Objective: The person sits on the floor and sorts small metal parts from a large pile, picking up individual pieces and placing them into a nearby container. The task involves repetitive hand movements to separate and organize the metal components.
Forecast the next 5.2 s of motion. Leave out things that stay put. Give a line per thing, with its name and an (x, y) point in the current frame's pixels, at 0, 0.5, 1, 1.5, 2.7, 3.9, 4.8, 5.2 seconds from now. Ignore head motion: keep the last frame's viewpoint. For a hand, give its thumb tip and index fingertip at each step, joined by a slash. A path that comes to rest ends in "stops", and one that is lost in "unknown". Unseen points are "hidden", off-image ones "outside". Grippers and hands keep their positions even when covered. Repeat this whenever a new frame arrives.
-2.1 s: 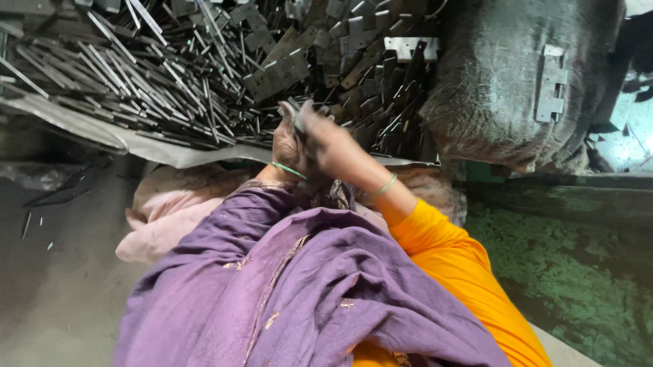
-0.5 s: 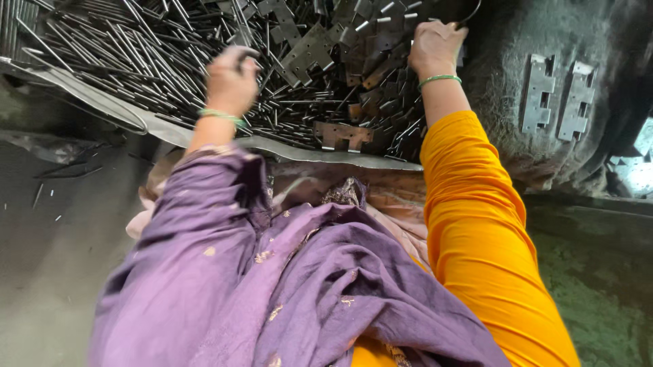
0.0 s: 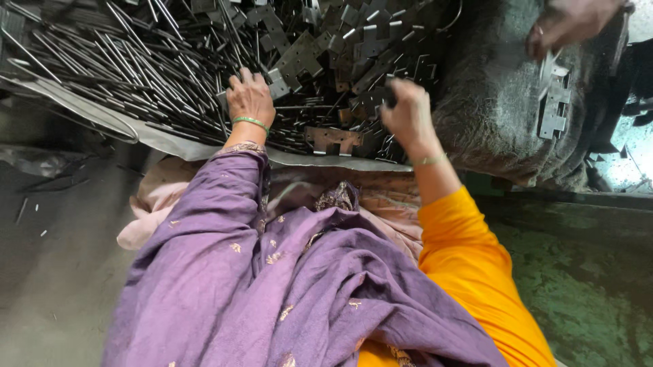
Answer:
notched steel hinge leaf: (269, 85) (261, 73) (247, 108) (318, 123) (520, 107) hidden hidden hidden
notched steel hinge leaf: (375, 97) (394, 119) (369, 120) (325, 130) (531, 107) hidden hidden hidden
notched steel hinge leaf: hidden hidden hidden hidden (220, 43) (237, 86) (525, 67) (504, 88)
notched steel hinge leaf: hidden hidden hidden hidden hidden (373, 111) (530, 69) (515, 93)
left hand: (260, 98)/(254, 84) (248, 88)/(243, 78) (271, 111)/(276, 103) (329, 121)/(346, 119) (213, 62)/(200, 45) (243, 62)/(252, 57) (285, 81)/(279, 63) (278, 82)/(275, 78)
right hand: (381, 98)/(384, 84) (407, 130)/(415, 114) (368, 153)/(378, 117) (347, 168)/(342, 136) (372, 46)/(364, 29) (369, 118)/(383, 77) (513, 102)/(538, 62) (343, 86)/(328, 70)

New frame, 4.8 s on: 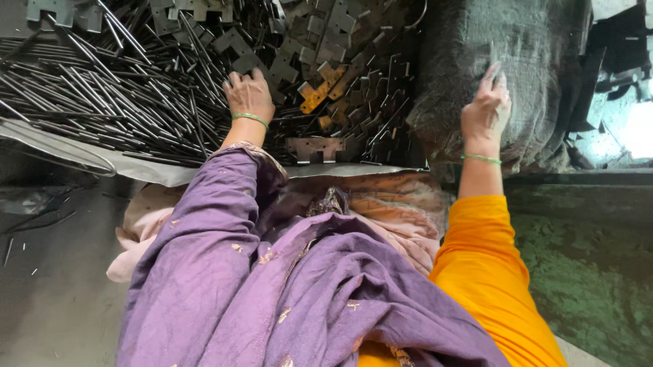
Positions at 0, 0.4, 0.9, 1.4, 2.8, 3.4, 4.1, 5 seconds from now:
notched steel hinge leaf: (491, 61) (472, 78) stops
notched steel hinge leaf: (495, 63) (481, 81) stops
notched steel hinge leaf: hidden hidden (219, 114) (239, 83) (302, 129) (520, 61) (504, 65) (504, 65)
notched steel hinge leaf: hidden hidden hidden (361, 141) (310, 128) (525, 61) (514, 65) (514, 65)
long U-shaped metal rod: (66, 151) (66, 151) (66, 151) (66, 151) (66, 151) (52, 153) (34, 157) (278, 85)
left hand: (263, 95)/(255, 78) (254, 96)/(251, 93) (190, 114)/(176, 104) (233, 91)/(234, 84) (313, 146)/(323, 136) (142, 129)/(84, 121) (97, 150)/(93, 147) (249, 155)/(239, 137)
right hand: (486, 95)/(504, 55) (320, 94)/(303, 80) (315, 96)/(304, 90) (359, 123)/(357, 104) (333, 167)/(325, 135) (519, 92)/(527, 60) (358, 150)/(350, 133) (319, 131)/(323, 91)

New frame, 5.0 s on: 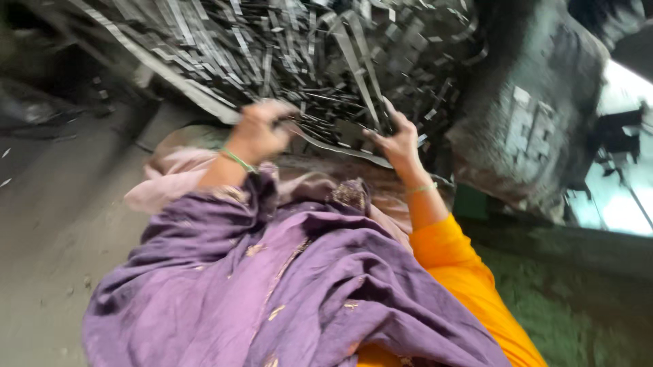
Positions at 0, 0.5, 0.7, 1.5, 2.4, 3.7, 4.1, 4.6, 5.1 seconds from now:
long U-shaped metal rod: (362, 71) outside outside outside (370, 77) hidden hidden (311, 115) (311, 115)
notched steel hinge leaf: hidden hidden hidden outside (351, 58) (356, 90) (326, 82) (281, 71) (302, 95)
rusty notched hinge leaf: (355, 136) (355, 136) (355, 136) (355, 136) (355, 136) (355, 136) (358, 143) (374, 131) (377, 144)
left hand: (296, 132)/(294, 112) (251, 80)/(246, 70) (250, 79)/(245, 72) (244, 69)/(241, 63) (254, 76)/(251, 67) (324, 89)/(329, 58) (348, 98)/(351, 84) (281, 87)/(276, 61) (307, 96)/(310, 92)
right hand: (366, 132)/(381, 97) (314, 53)/(326, 11) (278, 11)/outside outside (401, 137)/(403, 87) (376, 139)/(371, 120) (386, 153)/(375, 131) (374, 153)/(379, 135) (380, 161)/(375, 142)

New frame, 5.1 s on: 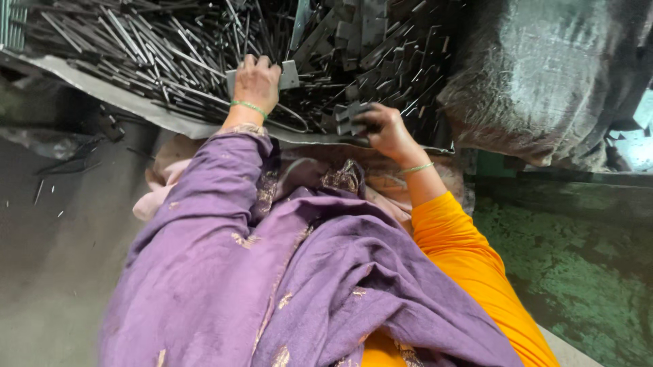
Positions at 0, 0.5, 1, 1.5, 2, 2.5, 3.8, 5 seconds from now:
notched steel hinge leaf: (265, 77) (250, 81) (341, 57) (324, 91) (337, 116) (429, 74) (535, 60) hidden
rusty notched hinge leaf: (352, 119) (380, 76) (358, 56) (332, 94) (349, 118) (444, 73) (546, 62) hidden
notched steel hinge leaf: hidden hidden hidden hidden hidden hidden (247, 61) (339, 114)
notched steel hinge leaf: hidden hidden hidden hidden hidden hidden (375, 66) (349, 120)
left hand: (272, 76)/(274, 71) (262, 67)/(263, 57) (332, 56)/(347, 60) (305, 63)/(329, 70) (327, 102)/(358, 100) (359, 81)/(350, 59) (233, 56)/(231, 38) (326, 90)/(346, 88)
right hand: (362, 135)/(352, 115) (388, 77)/(390, 59) (366, 110)/(363, 69) (371, 141)/(356, 103) (355, 148)/(342, 133) (445, 103)/(453, 77) (380, 84)/(378, 61) (354, 142)/(356, 107)

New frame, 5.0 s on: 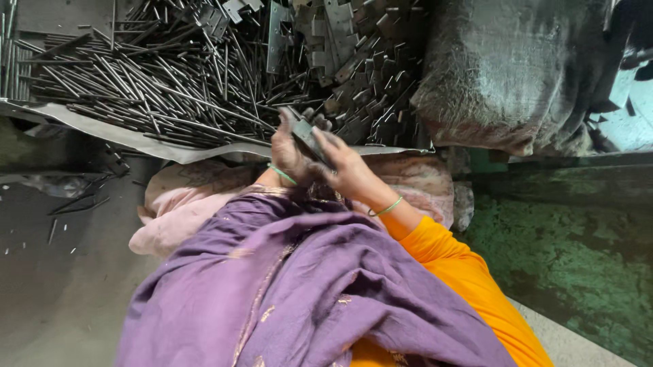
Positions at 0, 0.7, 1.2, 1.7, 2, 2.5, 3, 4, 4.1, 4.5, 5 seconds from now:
notched steel hinge leaf: (303, 133) (502, 45) (477, 67) (477, 67) (477, 67) hidden hidden hidden hidden hidden hidden
notched steel hinge leaf: (311, 137) (509, 45) (489, 67) (489, 67) (489, 67) hidden hidden hidden hidden hidden hidden
notched steel hinge leaf: (278, 37) (280, 27) (275, 57) (197, 81) (265, 68) (240, 63) (283, 127) (316, 101) (318, 97) stops
notched steel hinge leaf: hidden hidden hidden hidden hidden (353, 131) (348, 99) (323, 103) (325, 99) stops
left hand: (296, 112)/(315, 109) (280, 61)/(265, 53) (251, 76)/(246, 67) (195, 70)/(203, 61) (259, 83)/(260, 70) (258, 67)/(262, 66) (278, 113)/(296, 103) (223, 33)/outside (222, 30)/outside (211, 27)/outside (205, 27)/(195, 5)
right hand: (327, 157)/(323, 125) (492, 73)/(513, 31) (363, 128)/(358, 121) (359, 121)/(350, 116) (361, 111)/(354, 93) (361, 138)/(350, 124) (355, 124)/(360, 97) (346, 142)/(340, 109) (347, 141)/(341, 109) (349, 137)/(342, 107) (348, 132)/(344, 107)

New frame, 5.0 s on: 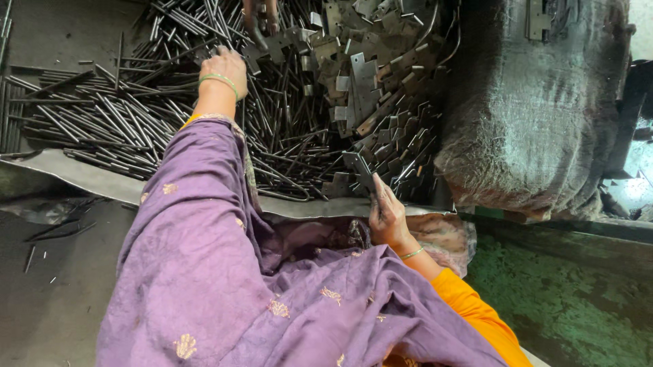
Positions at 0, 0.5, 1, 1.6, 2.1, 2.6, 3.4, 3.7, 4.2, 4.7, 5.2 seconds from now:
notched steel hinge leaf: (359, 171) (364, 173) (380, 168) (518, 137) (508, 133) hidden hidden hidden hidden hidden hidden
notched steel hinge leaf: (364, 171) (369, 174) (390, 168) (523, 137) (518, 134) hidden hidden hidden hidden hidden hidden
notched steel hinge leaf: (209, 53) (200, 52) (315, 160) (322, 154) (288, 161) (272, 171) (316, 194) (374, 164) (532, 143) (513, 137) (513, 137)
notched steel hinge leaf: hidden hidden hidden hidden (372, 160) (388, 153) (324, 200) (385, 162) (537, 144) (521, 137) (521, 137)
notched steel hinge leaf: hidden hidden hidden hidden (321, 174) (321, 174) (321, 174) (321, 174) (316, 160) (235, 153) (300, 153)
left hand: (234, 78)/(226, 57) (185, 52)/(170, 40) (299, 166)/(285, 145) (315, 167)/(300, 150) (284, 146)/(286, 146) (279, 157)/(278, 147) (291, 169)/(307, 151) (340, 172)/(333, 148) (319, 164)/(299, 135) (234, 135)/(240, 123) (301, 165)/(294, 147)
right hand: (377, 196)/(376, 174) (377, 195)/(377, 173) (385, 181)/(394, 158) (488, 125)/(485, 127) (376, 171)/(370, 167) (397, 152)/(392, 135) (332, 208)/(328, 186) (389, 182)/(391, 155) (511, 133)/(510, 103) (405, 178)/(394, 175) (417, 162)/(420, 154)

